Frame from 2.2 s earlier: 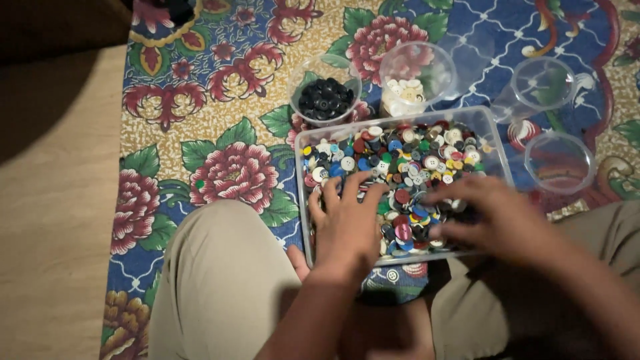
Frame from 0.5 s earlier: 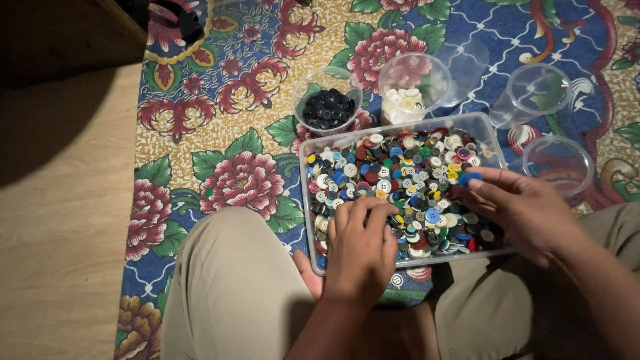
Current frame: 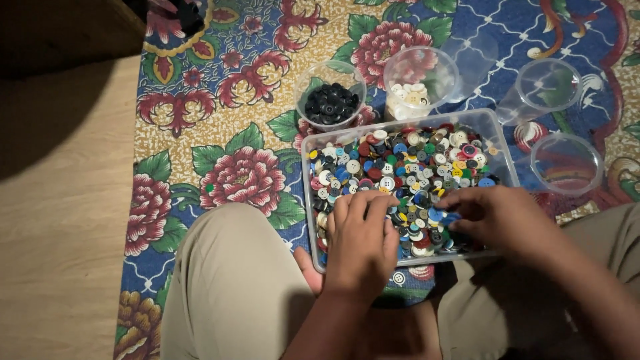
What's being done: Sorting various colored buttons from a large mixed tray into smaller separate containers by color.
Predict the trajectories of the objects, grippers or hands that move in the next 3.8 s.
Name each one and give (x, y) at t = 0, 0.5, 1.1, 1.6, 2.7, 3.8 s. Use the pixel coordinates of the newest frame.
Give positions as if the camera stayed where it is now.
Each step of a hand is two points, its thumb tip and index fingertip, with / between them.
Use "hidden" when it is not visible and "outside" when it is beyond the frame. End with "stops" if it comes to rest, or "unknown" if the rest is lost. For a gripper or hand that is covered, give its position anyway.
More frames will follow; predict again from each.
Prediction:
blue buttons: (449, 217) (445, 209) (466, 204) (455, 199) hidden (542, 173)
left hand: (388, 228)/(396, 204) (400, 257)/(404, 243) (410, 224)/(417, 222) (463, 210)/(457, 199) (398, 200)/(401, 189) (391, 198)/(383, 178)
right hand: (461, 231)/(441, 207) (452, 221)/(447, 211) (479, 209)/(465, 207) (476, 207)/(461, 209) (542, 157)/(529, 139) (439, 198)/(422, 182)

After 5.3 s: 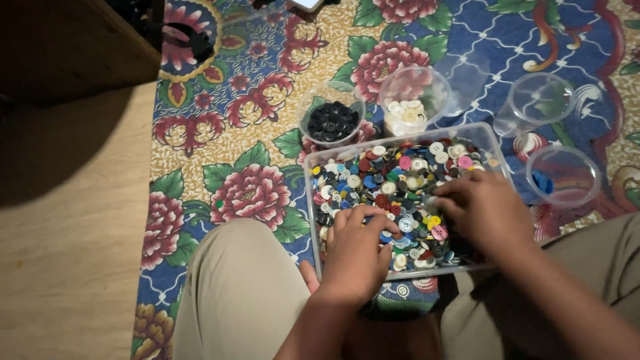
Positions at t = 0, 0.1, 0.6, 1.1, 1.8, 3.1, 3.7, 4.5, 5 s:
left hand: (384, 253)/(394, 241) (383, 255)/(394, 241) (379, 249)/(391, 218) (383, 247)/(391, 219) (379, 247)/(386, 210) (383, 247)/(364, 182) (382, 246)/(398, 202) (395, 203)/(403, 174) (389, 226)/(393, 214)
right hand: (438, 203)/(444, 197) (454, 199)/(456, 192) (434, 210)/(426, 197) (407, 202)/(407, 190) (415, 216)/(412, 199) (413, 200)/(408, 180) (434, 195)/(401, 157) (469, 210)/(450, 193) (463, 208)/(452, 189)

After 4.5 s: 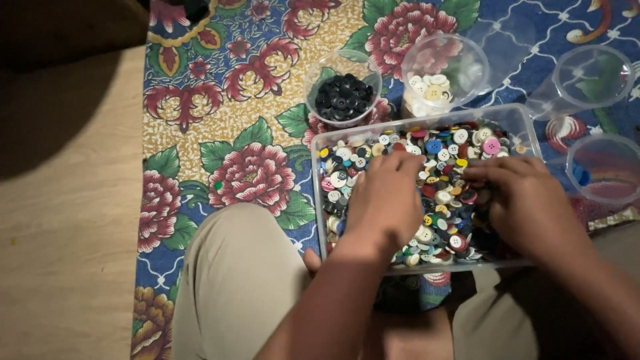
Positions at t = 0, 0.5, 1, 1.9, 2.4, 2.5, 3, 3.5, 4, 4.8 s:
white buttons: hidden hidden hidden hidden hidden hidden hidden (474, 224) (473, 217) (472, 205)
left hand: (410, 191)/(419, 158) (402, 217)/(407, 202) (395, 223)/(402, 200) (379, 230)/(377, 208) (398, 251)/(398, 226) (388, 249)/(386, 224) (377, 239)/(377, 215) (393, 227)/(390, 206) (462, 232)/(453, 226) (430, 244)/(429, 232)
right hand: (492, 198)/(472, 178) (485, 195)/(473, 174) (419, 187)/(419, 174) (473, 196)/(458, 177) (458, 203)/(447, 187) (441, 197)/(434, 183) (472, 186)/(479, 177) (472, 236)/(471, 231) (479, 233)/(478, 227) (477, 210)/(468, 211)

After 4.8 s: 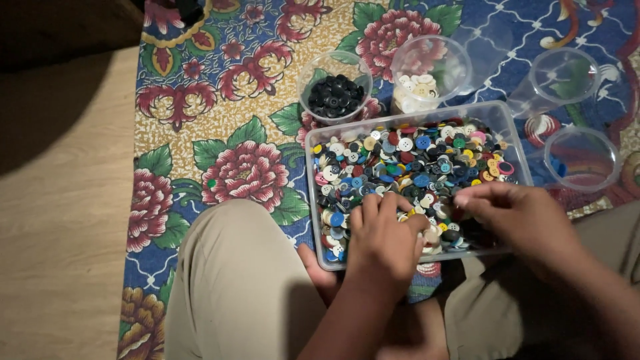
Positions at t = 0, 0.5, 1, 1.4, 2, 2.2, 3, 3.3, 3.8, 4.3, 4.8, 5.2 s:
white buttons: (461, 200) (449, 205) (438, 210) (441, 212) (445, 216) hidden hidden hidden (464, 151) (480, 144) (477, 167) (446, 90)
left hand: (423, 235)/(422, 225) (402, 216)/(400, 209) (398, 220)/(397, 215) (408, 214)/(406, 210) (431, 215)/(422, 208) (402, 204)/(388, 182) (400, 219)/(406, 187) (409, 233)/(409, 202) (370, 193)/(352, 153) (421, 219)/(421, 183) (383, 208)/(371, 177) (380, 204)/(367, 173)
right hand: (466, 205)/(458, 206) (432, 238)/(432, 236) (445, 212)/(435, 203) (465, 207)/(450, 195) (450, 184)/(432, 194) (479, 140)/(478, 175) (458, 160)/(466, 157) (449, 151)/(462, 144) (464, 154)/(474, 155) (487, 137)/(475, 150) (490, 143)/(484, 133) (493, 74)/(456, 78)

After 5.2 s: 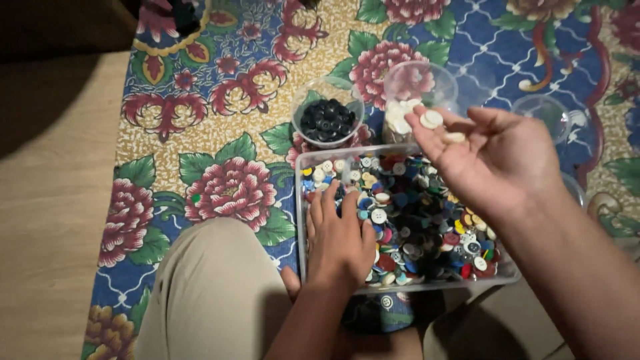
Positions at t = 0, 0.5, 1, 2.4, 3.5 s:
white buttons: (433, 121) (410, 121) stops
left hand: (367, 226)/(355, 195) (367, 229)/(356, 198) (372, 232)/(343, 193) (367, 254)/(353, 210) (363, 255)/(349, 213)
right hand: (480, 113)/(445, 113) (487, 83)/(440, 106) (492, 159)/(490, 137) (443, 195)/(438, 179) (415, 172)/(414, 172)

